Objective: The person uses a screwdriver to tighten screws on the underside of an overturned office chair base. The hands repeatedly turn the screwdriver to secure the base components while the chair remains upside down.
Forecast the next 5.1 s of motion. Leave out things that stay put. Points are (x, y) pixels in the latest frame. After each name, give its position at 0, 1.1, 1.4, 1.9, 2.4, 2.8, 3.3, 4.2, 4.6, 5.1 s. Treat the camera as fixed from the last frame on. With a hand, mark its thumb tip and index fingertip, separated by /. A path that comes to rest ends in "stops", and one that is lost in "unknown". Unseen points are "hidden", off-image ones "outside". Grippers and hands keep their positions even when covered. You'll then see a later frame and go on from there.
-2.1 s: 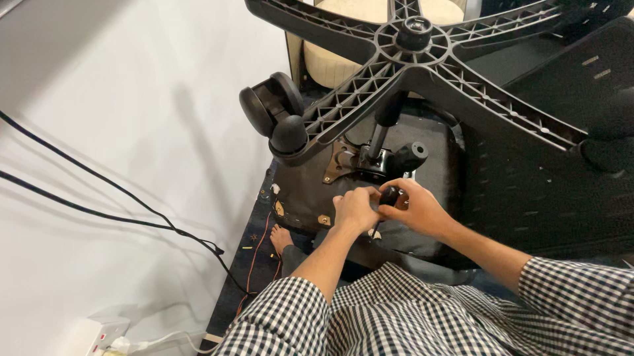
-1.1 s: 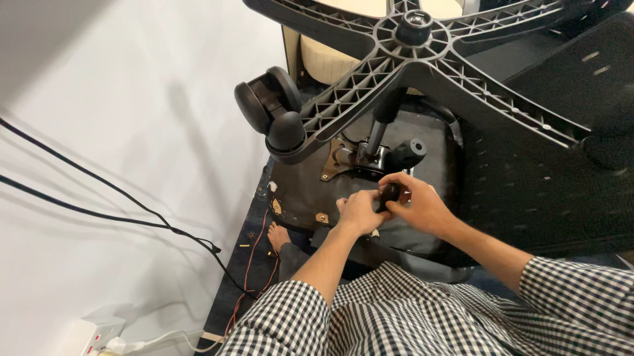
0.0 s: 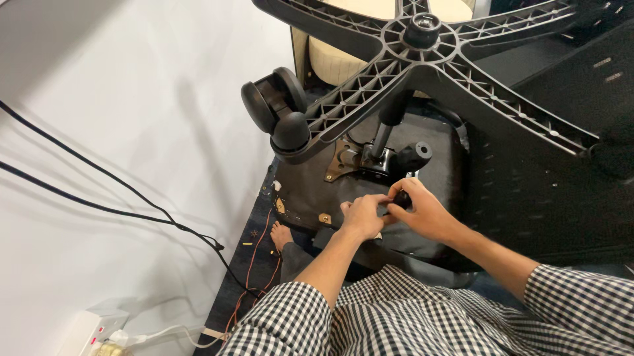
left hand: (392, 218)/(392, 199) (395, 220)/(385, 203) (381, 220)/(382, 200) (390, 223)/(384, 210) (391, 221)/(381, 206) (391, 220)/(382, 206) (391, 216)/(385, 200) (391, 221)/(382, 200) (390, 224)/(383, 208) (393, 222)/(386, 203)
right hand: (391, 208)/(392, 194) (386, 206)/(390, 191) (385, 217)/(384, 194) (385, 213)/(387, 197) (387, 211)/(387, 197) (385, 209)/(389, 193) (386, 210)/(385, 194) (387, 219)/(384, 197) (388, 220)/(384, 202) (391, 216)/(386, 194)

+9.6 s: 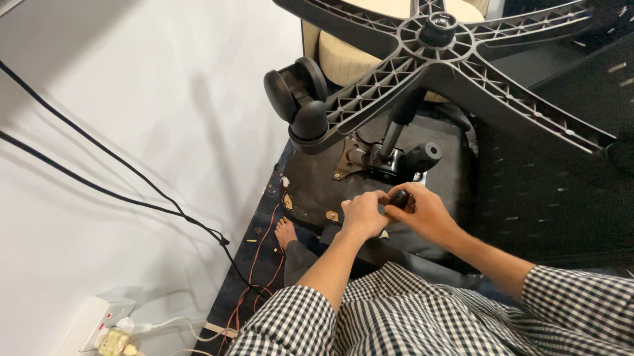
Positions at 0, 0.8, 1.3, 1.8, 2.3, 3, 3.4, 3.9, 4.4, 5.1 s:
black-handled screwdriver: (396, 204) (393, 206) (397, 204) (403, 205) (413, 207) stops
left hand: (395, 218)/(387, 203) (385, 237)/(373, 217) (385, 244)/(371, 235) (405, 214)/(400, 190) (407, 222)/(405, 200) (411, 221)/(409, 203) (412, 218)/(408, 197) (416, 219)/(409, 201) (416, 221)/(406, 202) (415, 226)/(407, 205)
right hand: (388, 210)/(393, 192) (389, 211)/(391, 194) (394, 210)/(395, 194) (405, 209)/(400, 189) (409, 213)/(408, 197) (411, 212)/(405, 194) (410, 210)/(409, 191) (412, 214)/(412, 192) (408, 209)/(413, 194) (405, 212)/(404, 197)

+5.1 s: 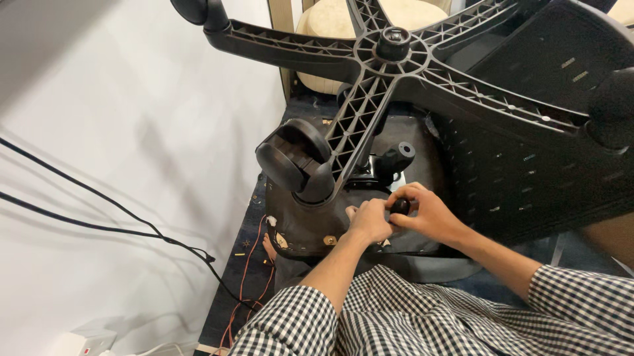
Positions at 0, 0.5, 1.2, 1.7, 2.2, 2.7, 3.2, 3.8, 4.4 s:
left hand: (404, 230)/(393, 209) (401, 229)/(391, 213) (404, 224)/(391, 206) (401, 223)/(392, 208) (392, 221)/(391, 208) (399, 225)/(392, 207) (404, 221)/(395, 205) (400, 228)/(392, 211) (397, 228)/(391, 213)
right hand: (391, 219)/(388, 204) (401, 219)/(396, 208) (398, 211)/(394, 191) (399, 212)/(394, 193) (396, 214)/(394, 199) (397, 214)/(395, 197) (397, 213)/(393, 196) (401, 218)/(397, 203) (394, 216)/(394, 203)

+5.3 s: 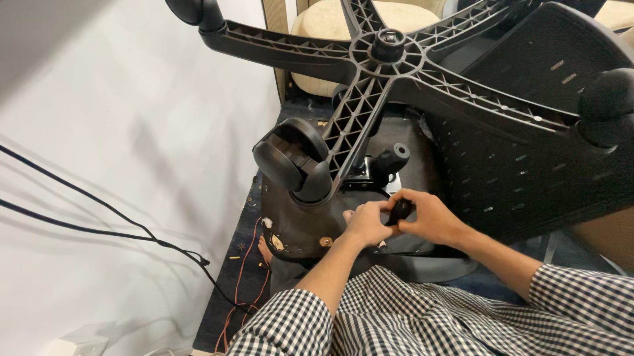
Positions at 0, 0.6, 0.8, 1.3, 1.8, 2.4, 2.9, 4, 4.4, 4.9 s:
right hand: (399, 227)/(390, 208) (394, 223)/(394, 210) (395, 219)/(396, 199) (389, 214)/(391, 201) (390, 214)/(390, 197) (394, 215)/(388, 192) (390, 224)/(391, 211) (396, 228)/(392, 207) (397, 223)/(394, 201) (396, 228)/(394, 205)

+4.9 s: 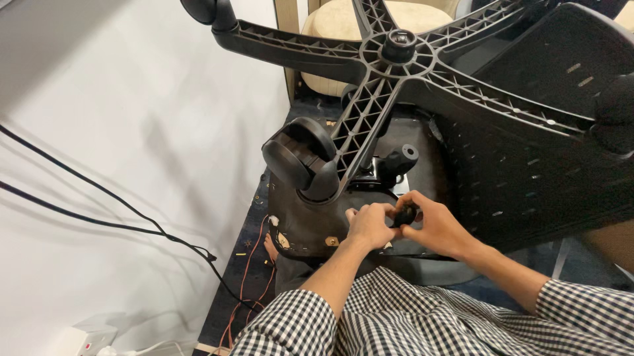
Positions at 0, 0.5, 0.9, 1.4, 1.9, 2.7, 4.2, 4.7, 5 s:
left hand: (405, 237)/(395, 220) (396, 231)/(395, 211) (399, 233)/(392, 214) (396, 230)/(391, 212) (403, 229)/(398, 210) (406, 227)/(402, 206) (398, 228)/(392, 214) (404, 228)/(400, 209) (398, 234)/(397, 215)
right hand: (400, 229)/(399, 206) (395, 225)/(394, 208) (395, 224)/(391, 207) (394, 224)/(393, 207) (399, 220)/(394, 197) (397, 216)/(398, 204) (394, 226)/(395, 212) (406, 224)/(396, 208) (400, 222)/(405, 209)

